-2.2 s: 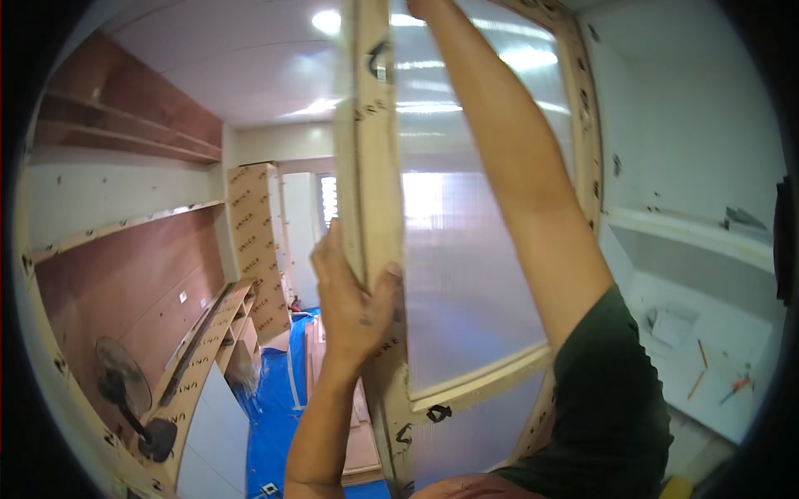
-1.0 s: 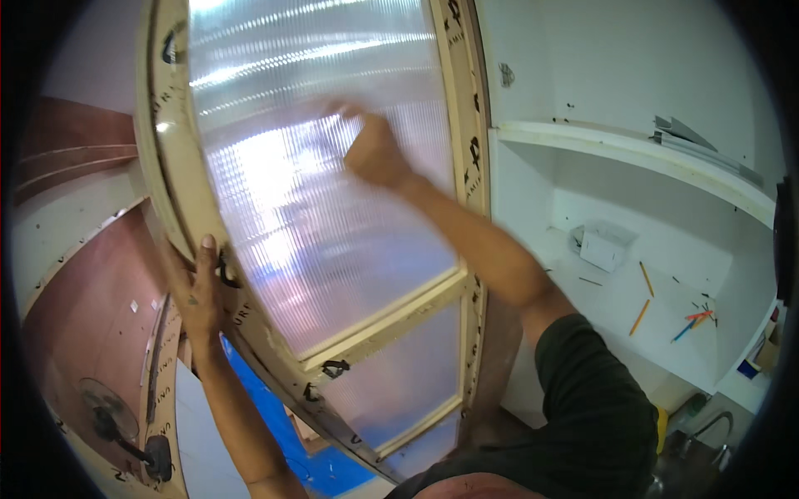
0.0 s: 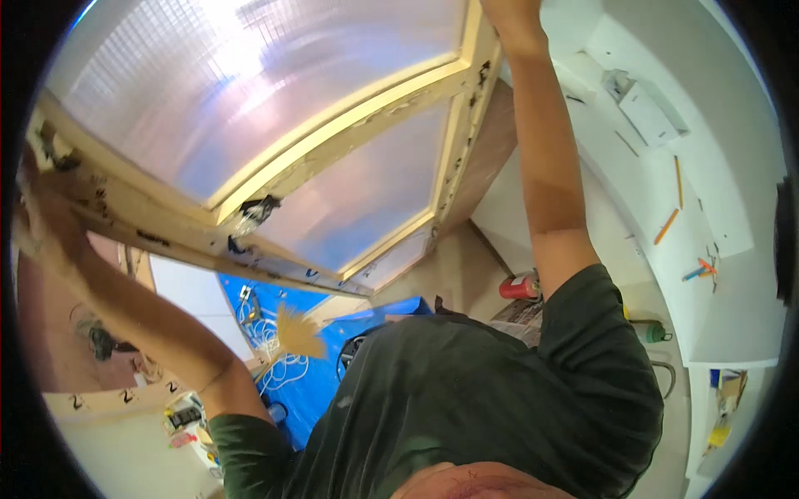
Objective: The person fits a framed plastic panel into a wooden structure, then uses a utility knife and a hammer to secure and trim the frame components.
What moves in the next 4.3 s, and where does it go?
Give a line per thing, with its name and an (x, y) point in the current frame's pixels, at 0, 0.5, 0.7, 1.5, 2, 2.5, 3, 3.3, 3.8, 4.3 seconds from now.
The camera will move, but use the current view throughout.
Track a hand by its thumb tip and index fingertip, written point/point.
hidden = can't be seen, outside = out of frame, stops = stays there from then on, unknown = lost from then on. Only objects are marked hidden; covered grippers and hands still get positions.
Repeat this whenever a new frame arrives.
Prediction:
wood-framed door with ribbed plastic panels: (300, 131) (357, 187) (380, 200) (378, 207) (302, 67) (310, 87) (326, 89) (301, 55) (334, 87) (314, 82)
long thin flexible wooden trim strip: (86, 157) (86, 157) (86, 157) (86, 157) (86, 157) (86, 157) (86, 157) (86, 157) (103, 135) (60, 165)
right hand: outside (453, 81)/(457, 72) (425, 89)/(429, 77) (391, 82)/(397, 80) (394, 93)/(397, 86) (378, 98)/(380, 88) (231, 203)/(205, 179) (213, 219)/(193, 190) (201, 222)/(194, 200) (209, 224)/(196, 201)

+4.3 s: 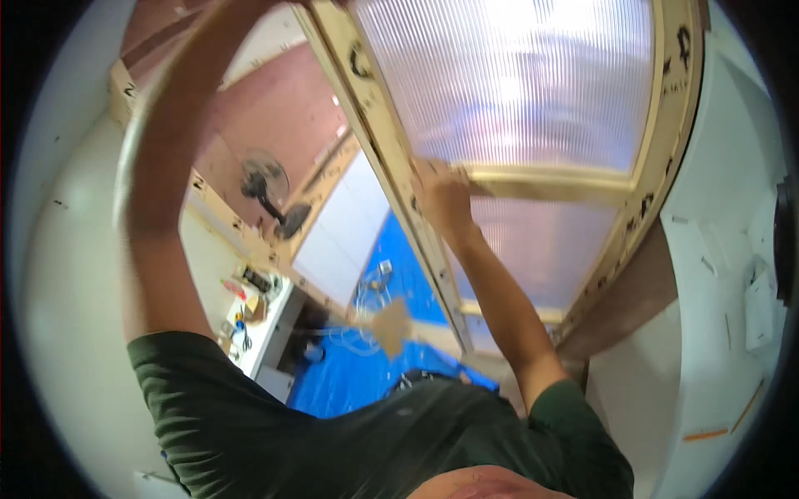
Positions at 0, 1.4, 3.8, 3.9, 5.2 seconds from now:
wood-framed door with ribbed plastic panels: (524, 143) (512, 150) (490, 110) (493, 104) (513, 108)
long thin flexible wooden trim strip: (381, 81) (380, 118) (362, 61) (360, 46) (372, 19)
left hand: outside/(349, 0) outside outside outside outside
right hand: (418, 178)/(420, 161) (431, 163)/(436, 151) (399, 72)/(392, 59) (399, 60)/(394, 48) outside

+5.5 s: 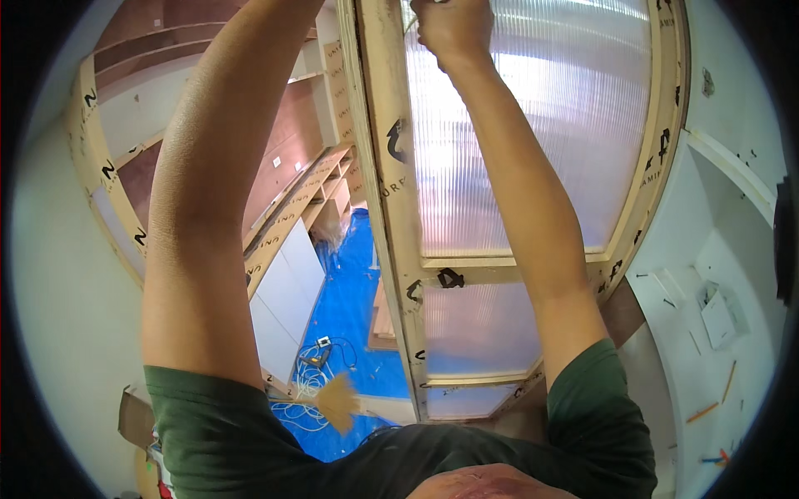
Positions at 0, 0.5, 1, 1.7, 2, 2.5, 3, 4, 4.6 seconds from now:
wood-framed door with ribbed plastic panels: (499, 212) (509, 232) (512, 254) (532, 251) (530, 253) (529, 249) (530, 253) (519, 241) (526, 233)
long thin flexible wooden trim strip: (408, 50) (427, 114) (430, 194) (425, 182) (429, 203) (422, 189) (417, 186) (395, 163) (402, 155)
left hand: outside outside (446, 98)/(422, 97) (485, 111)/(461, 113) (512, 130)/(492, 137) (443, 80)/(420, 91) (430, 115)/(405, 118) (420, 229)/(361, 191) (419, 203)/(361, 164)
right hand: (427, 2)/(431, 0) (505, 15)/(497, 27) (511, 75)/(513, 75) (412, 246)/(417, 235) (414, 248)/(417, 242) (415, 248)/(418, 244) (416, 244)/(417, 240) (421, 274)/(420, 260) (417, 260)/(419, 245)

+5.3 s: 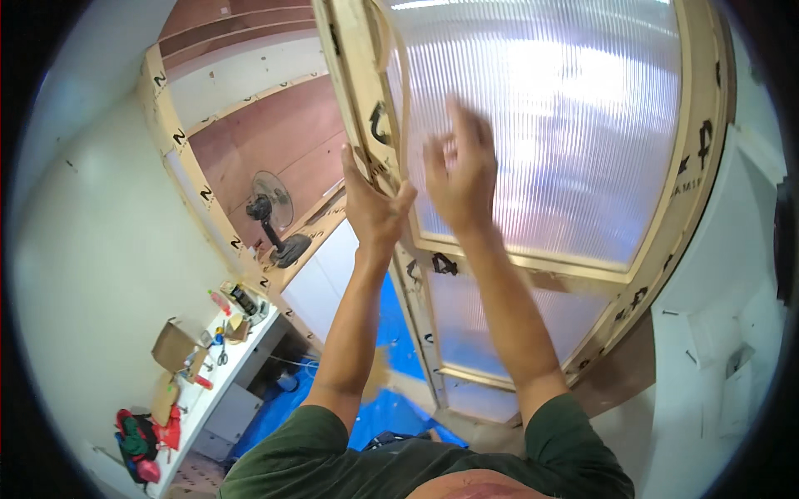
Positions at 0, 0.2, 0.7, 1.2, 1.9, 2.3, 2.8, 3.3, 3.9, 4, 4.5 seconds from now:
wood-framed door with ribbed plastic panels: (531, 206) (534, 197) (521, 206) (523, 214) (510, 198) (509, 194) (504, 193) (503, 189) (499, 192) (504, 192) (510, 192)
long thin flexible wooden trim strip: (404, 81) (396, 60) (396, 67) (402, 95) (389, 40) (388, 36) (392, 36) (393, 42) (396, 48) (394, 44) (395, 52)
left hand: (405, 182)/(344, 147) (410, 180)/(350, 145) (407, 150)/(338, 117) (403, 127)/(331, 95) (400, 100)/(327, 72) (397, 100)/(329, 68) (399, 100)/(333, 68) (402, 98)/(329, 68) (403, 96)/(328, 68) (402, 94)/(328, 68) (407, 81)/(327, 67)
right hand: (424, 142)/(446, 99) (420, 59)/(422, 13) (458, 38)/(444, 11) (438, 31)/(433, 8) (394, 22)/(387, 6) (393, 20)/(387, 13) (402, 28)/outside (409, 26)/outside (411, 15)/outside (422, 27)/outside (403, 44)/(388, 20)

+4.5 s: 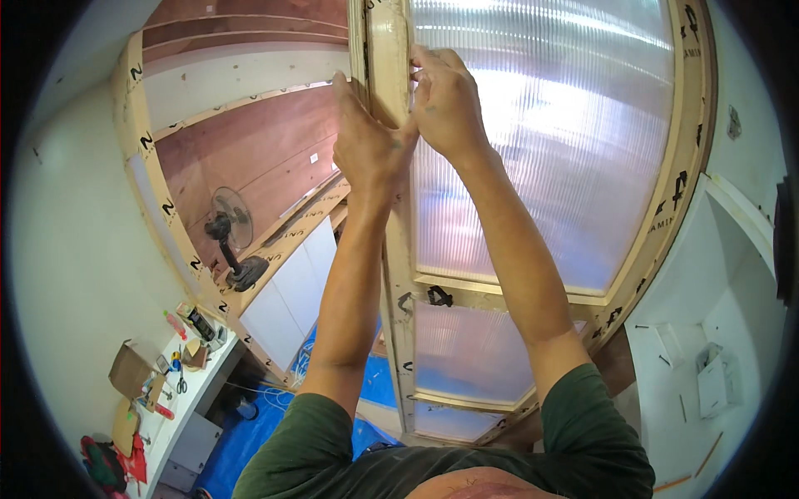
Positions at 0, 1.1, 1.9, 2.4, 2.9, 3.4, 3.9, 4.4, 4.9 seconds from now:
wood-framed door with ribbed plastic panels: (512, 231) (521, 237) (517, 248) (518, 248) (511, 256) (515, 281) (514, 284) (522, 254) (514, 281)
long thin flexible wooden trim strip: (412, 81) (409, 104) (383, 99) (394, 136) (413, 168) (413, 100) stops
left hand: (421, 113)/(336, 86) (421, 91)/(328, 77) (398, 111)/(326, 65) (404, 103)/(327, 63) (369, 43)/outside (400, 166)/(327, 121) (409, 244)/(353, 211) (402, 276)/(345, 245) (400, 320)/(399, 314)
right hand: (426, 76)/(414, 47) (402, 58)/(394, 33) (385, 170)/(400, 138) (391, 238)/(406, 200) (410, 289)/(409, 267) (410, 288)/(407, 280) (441, 294)/(437, 280) (483, 304)/(481, 284) (437, 299)/(435, 279)

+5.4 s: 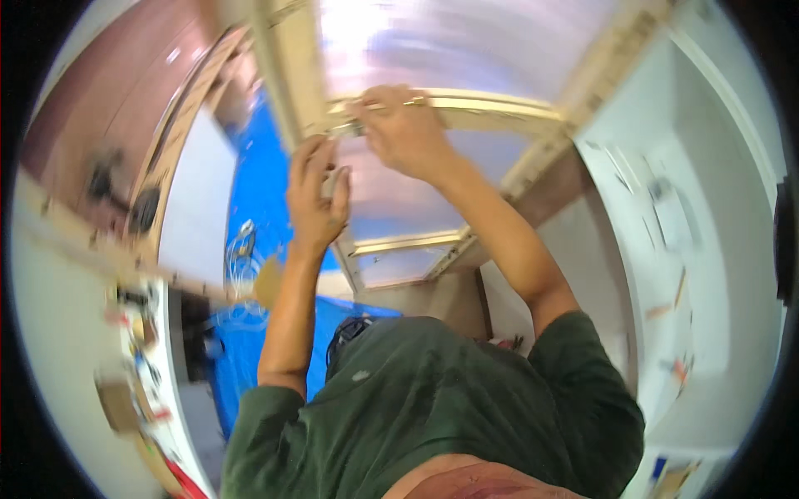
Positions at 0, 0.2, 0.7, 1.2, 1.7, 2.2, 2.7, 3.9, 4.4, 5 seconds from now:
wood-framed door with ribbed plastic panels: (431, 94) (445, 86) (443, 31) (432, 43) (468, 26) outside (482, 25) (450, 50) (450, 37) (446, 38)
left hand: (345, 167)/(334, 139) (359, 148)/(357, 109) (385, 136)/(391, 109) (320, 97)/(330, 76) unknown
right hand: (366, 132)/(351, 112) (431, 119)/(428, 103) (505, 111)/(509, 108) (509, 112)/(511, 109) (505, 112)/(506, 109) (503, 116)/(504, 111) (499, 110)/(499, 109) (501, 112)/(504, 107) stops

